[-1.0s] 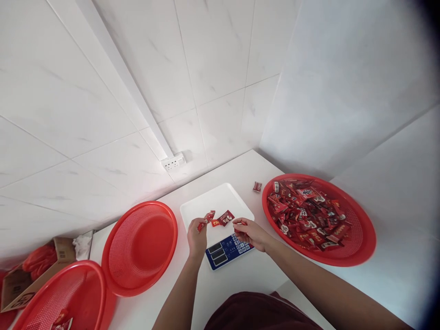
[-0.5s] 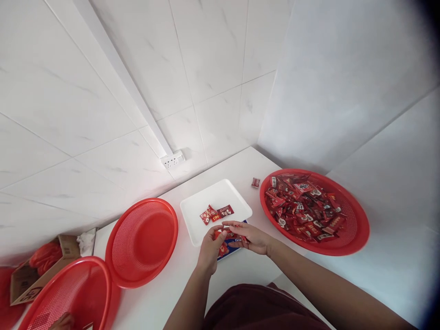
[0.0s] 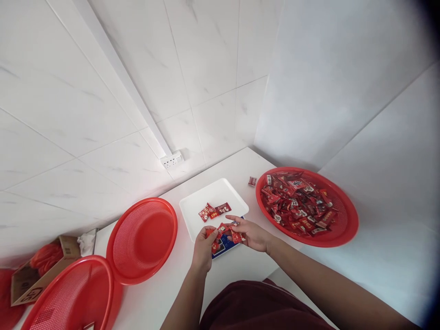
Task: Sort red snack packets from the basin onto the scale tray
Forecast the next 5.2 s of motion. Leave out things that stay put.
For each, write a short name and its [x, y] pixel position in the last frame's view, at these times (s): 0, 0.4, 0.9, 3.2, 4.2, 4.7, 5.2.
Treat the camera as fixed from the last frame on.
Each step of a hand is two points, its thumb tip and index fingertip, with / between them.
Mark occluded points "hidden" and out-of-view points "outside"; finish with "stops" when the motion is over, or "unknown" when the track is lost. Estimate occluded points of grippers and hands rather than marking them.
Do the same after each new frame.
orange-red snack packet: [216, 247] [214, 250] [214, 254] [220, 253] [224, 256] [221, 261] [225, 253]
small red snack packet: [223, 229] [223, 232] [226, 223] [215, 194] stops
left hand: [218, 229]/[215, 230] [218, 233]/[215, 234] [214, 236]/[213, 238] [221, 244]/[219, 240] [224, 245]/[222, 241] [219, 248]/[217, 245] [223, 241]/[220, 239]
right hand: [230, 226]/[226, 217] [230, 224]/[228, 217] [225, 224]/[228, 224] [284, 221]/[284, 211] [278, 220]/[279, 209] [269, 191]/[265, 184] [275, 186]/[274, 187]

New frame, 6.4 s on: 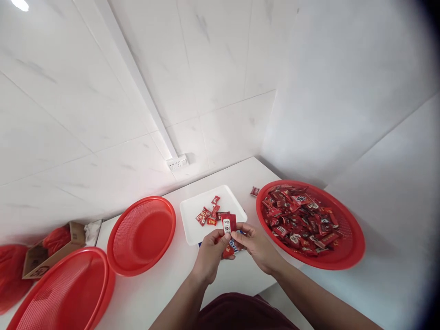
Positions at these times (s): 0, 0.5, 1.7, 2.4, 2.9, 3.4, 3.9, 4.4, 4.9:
orange-red snack packet: [228, 252] hidden [214, 271] [206, 258] [204, 286] [241, 260] [273, 238] stops
red snack packet with white label: [229, 224] [231, 230] [224, 248] [220, 225] [220, 225] [220, 225] [220, 225] [189, 225] [159, 225]
left hand: [231, 233]/[235, 235] [227, 241]/[228, 247] [224, 253]/[224, 255] [210, 259]/[205, 245] [213, 290]/[207, 274] [240, 277]/[232, 245] [226, 228]/[219, 209] [211, 210]/[210, 210] [164, 220]/[157, 215]
right hand: [232, 232]/[229, 233] [227, 242]/[228, 247] [224, 242]/[218, 239] [225, 236]/[223, 231] [235, 277]/[233, 275] [226, 262]/[224, 251] [269, 230]/[269, 224] stops

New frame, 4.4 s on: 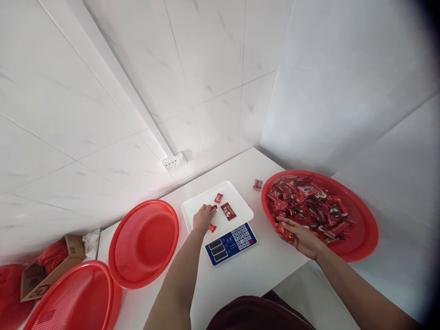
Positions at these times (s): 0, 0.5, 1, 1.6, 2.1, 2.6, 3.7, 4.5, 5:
dark red snack packet: [228, 212] [228, 212] [228, 212] [216, 207] [192, 215] [165, 224] [160, 247] stops
small orange-red snack packet: [212, 227] [212, 227] [212, 227] [212, 227] [220, 222] hidden [150, 226] stops
orange-red snack packet: [285, 232] [285, 231] [286, 233] [286, 233] [285, 233] [283, 231] [245, 241] [213, 212] [213, 212]
red snack packet with white label: [192, 228] [162, 231] [164, 220] stops
left hand: [215, 210]/[214, 210] [166, 227]/[158, 222] [227, 217]/[215, 200] [217, 206]/[219, 204] [218, 231]/[222, 219] [169, 226]/[168, 221] [249, 250]/[243, 249] [223, 244]/[221, 241] [226, 240]/[223, 238]
right hand: [281, 225]/[279, 218] [280, 226]/[278, 218] [279, 225]/[279, 218] [280, 225]/[279, 218] [280, 226]/[280, 220] [281, 226]/[281, 220] [243, 242]/[243, 236] [318, 214]/[338, 203] [312, 213]/[318, 206]

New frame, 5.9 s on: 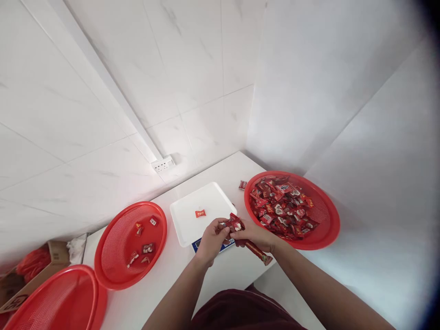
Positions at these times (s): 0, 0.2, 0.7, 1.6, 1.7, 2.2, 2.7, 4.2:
long red stick packet: [258, 252] [253, 250] [230, 237] [209, 235] [207, 237] [209, 237] [213, 239] [216, 241]
small dark red snack packet: hidden [219, 224] [199, 222] stops
dark red printed snack packet: [236, 224] [231, 223] [219, 218] [211, 218] stops
dark red snack packet: hidden hidden hidden [224, 217] [224, 221] [221, 216] [219, 209] [219, 209]
left hand: [231, 226]/[230, 222] [217, 224]/[217, 223] [206, 226]/[204, 224] [208, 239]/[208, 234] [206, 239]/[207, 236] [209, 244]/[207, 235] [200, 238]/[204, 236] [206, 233]/[205, 227]
right hand: [230, 236]/[228, 228] [226, 230]/[225, 227] [217, 208]/[217, 216] [224, 215]/[222, 213] [224, 218]/[222, 217] [220, 212]/[219, 210] [215, 237]/[214, 240] [217, 248]/[223, 253]

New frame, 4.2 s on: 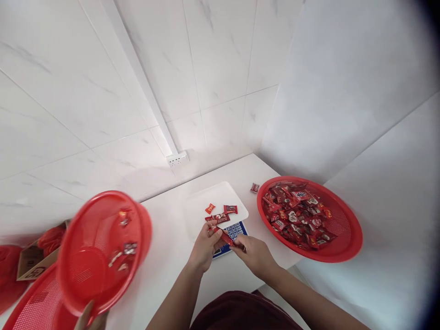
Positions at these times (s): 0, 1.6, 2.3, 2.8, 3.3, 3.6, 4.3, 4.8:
long red stick packet: [228, 239] [205, 205] stops
red packets with round white logos: hidden [309, 214] [309, 215] [245, 222] [226, 231] [226, 234] [208, 240] [191, 253]
red snack packet with white label: hidden hidden [310, 227] [250, 230] [240, 233] [239, 229] [233, 235] [215, 210]
left hand: [222, 229]/[220, 224] [224, 239]/[221, 234] [226, 238]/[224, 233] [242, 224]/[241, 219] [224, 224]/[226, 221] [224, 226]/[225, 223] [207, 237]/[207, 235] [189, 254]/[189, 252]

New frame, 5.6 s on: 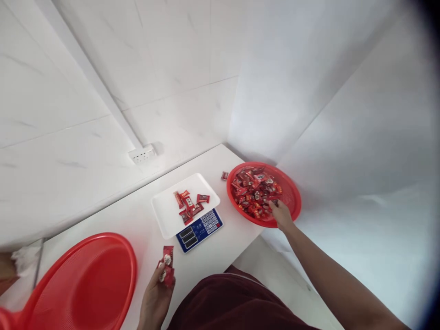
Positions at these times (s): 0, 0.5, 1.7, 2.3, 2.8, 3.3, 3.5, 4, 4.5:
red packets with round white logos: [166, 266] [173, 263] [172, 267] [172, 270] [174, 270] [174, 272] [174, 273] [157, 268] [160, 258]
small orange snack packet: hidden hidden [219, 202] [189, 209] [193, 212] [199, 215] [182, 211] stops
left hand: [168, 264]/[165, 262] [168, 258]/[168, 253] [169, 257]/[169, 256] [170, 259]/[169, 258] [171, 259]/[171, 258] [172, 261]/[171, 259] [172, 261]/[172, 260] [156, 262]/[156, 258] [158, 259]/[159, 246]
right hand: [268, 201]/[268, 199] [258, 205]/[259, 203] [222, 203]/[220, 201] [195, 210]/[195, 208] [201, 212]/[198, 212] [202, 213]/[200, 212] [198, 208]/[196, 203] [239, 210]/[237, 203] [244, 216]/[241, 207]

